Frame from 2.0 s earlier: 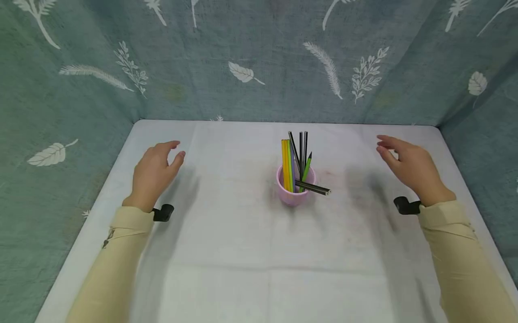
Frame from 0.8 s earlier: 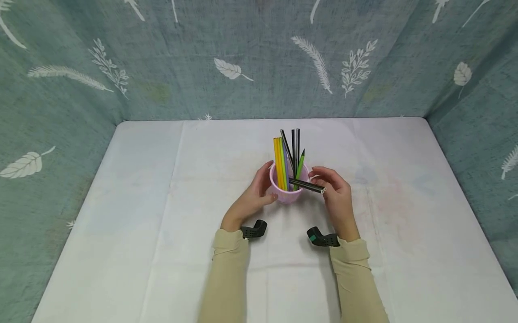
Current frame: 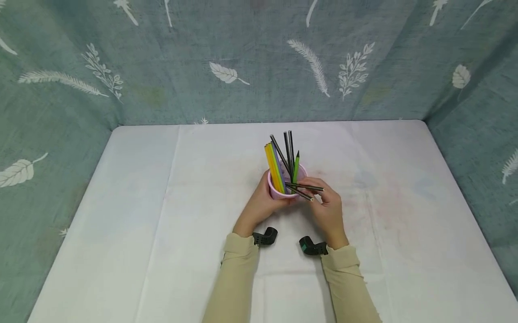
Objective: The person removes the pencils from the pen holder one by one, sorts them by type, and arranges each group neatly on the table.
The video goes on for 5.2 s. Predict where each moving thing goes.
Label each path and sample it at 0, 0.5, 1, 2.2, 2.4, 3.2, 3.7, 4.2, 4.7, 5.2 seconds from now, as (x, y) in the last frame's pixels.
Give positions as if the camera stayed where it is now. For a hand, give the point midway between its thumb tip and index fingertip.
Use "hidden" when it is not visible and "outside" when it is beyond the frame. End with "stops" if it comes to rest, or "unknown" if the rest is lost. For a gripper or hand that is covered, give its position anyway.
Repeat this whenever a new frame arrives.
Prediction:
black striped pencil: (295, 185) (336, 176) (345, 182) (340, 189) (335, 189) (332, 190) (332, 193) stops
right hand: (292, 186) (336, 175) (343, 173) (329, 177) (325, 179) (319, 181) (319, 183) (323, 179) (310, 178) (292, 182)

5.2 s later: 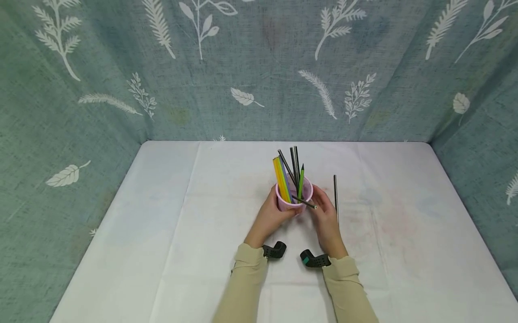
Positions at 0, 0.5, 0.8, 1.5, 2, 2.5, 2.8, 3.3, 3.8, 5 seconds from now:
yellow pencil: (280, 183) (280, 183) (280, 183) (280, 183) (280, 183) (280, 186) (280, 188) (279, 189) (277, 189) (254, 182)
left hand: (283, 196) (281, 195) (281, 197) (269, 190) (267, 183) (272, 184) (272, 185) (270, 185) (267, 183) (244, 174)
right hand: (301, 193) (296, 194) (295, 195) (296, 196) (291, 198) (287, 200) stops

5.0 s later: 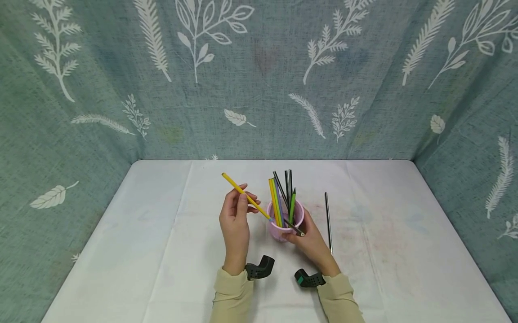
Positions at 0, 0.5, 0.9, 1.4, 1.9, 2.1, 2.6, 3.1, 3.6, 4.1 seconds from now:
yellow pencil: (248, 197) (240, 199) (246, 200) (251, 207) (251, 210) (253, 211) (257, 214) (256, 219) stops
left hand: (238, 190) (231, 189) (237, 191) (241, 199) (242, 205) (244, 207) (250, 210) (253, 216) stops

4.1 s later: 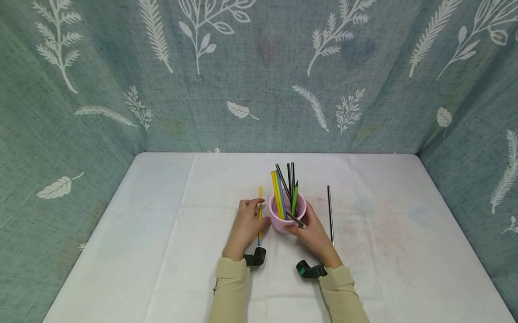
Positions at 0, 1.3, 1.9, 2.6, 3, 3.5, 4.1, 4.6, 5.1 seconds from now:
black striped pencil: (291, 217) (291, 217) (291, 217) (291, 217) (291, 217) (289, 216) (291, 216) (297, 212) (314, 207)
left hand: (257, 208) (271, 205) stops
right hand: (281, 211) (282, 210) (283, 209) (293, 205) (292, 208) (278, 214) (278, 216) (291, 209) (308, 203)

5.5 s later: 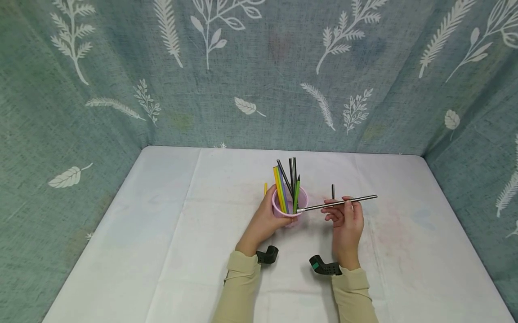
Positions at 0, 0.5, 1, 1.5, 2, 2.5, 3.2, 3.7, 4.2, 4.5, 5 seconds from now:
black striped pencil: (337, 204) (350, 205) (341, 211) (331, 211) (329, 215) stops
right hand: (334, 200) (343, 197) (336, 199) (321, 199) (317, 204) (318, 204) (332, 200) (311, 199) (295, 202) (294, 202) (289, 201)

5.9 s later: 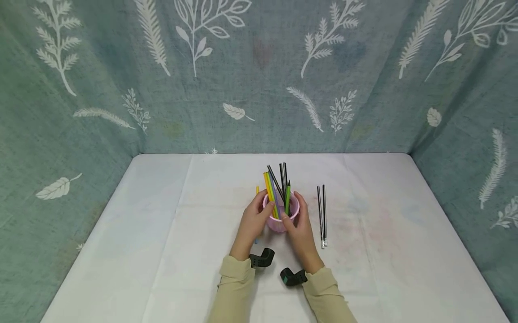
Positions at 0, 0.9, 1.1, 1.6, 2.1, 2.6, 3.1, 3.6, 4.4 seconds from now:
yellow pencil: (270, 197) (271, 197) (270, 199) (272, 196) (275, 196) (263, 200) (255, 194) (237, 192) (237, 197)
left hand: (263, 195) (266, 195) (264, 196) (265, 195) (266, 200) (256, 196) (246, 187) (228, 186) (229, 186)

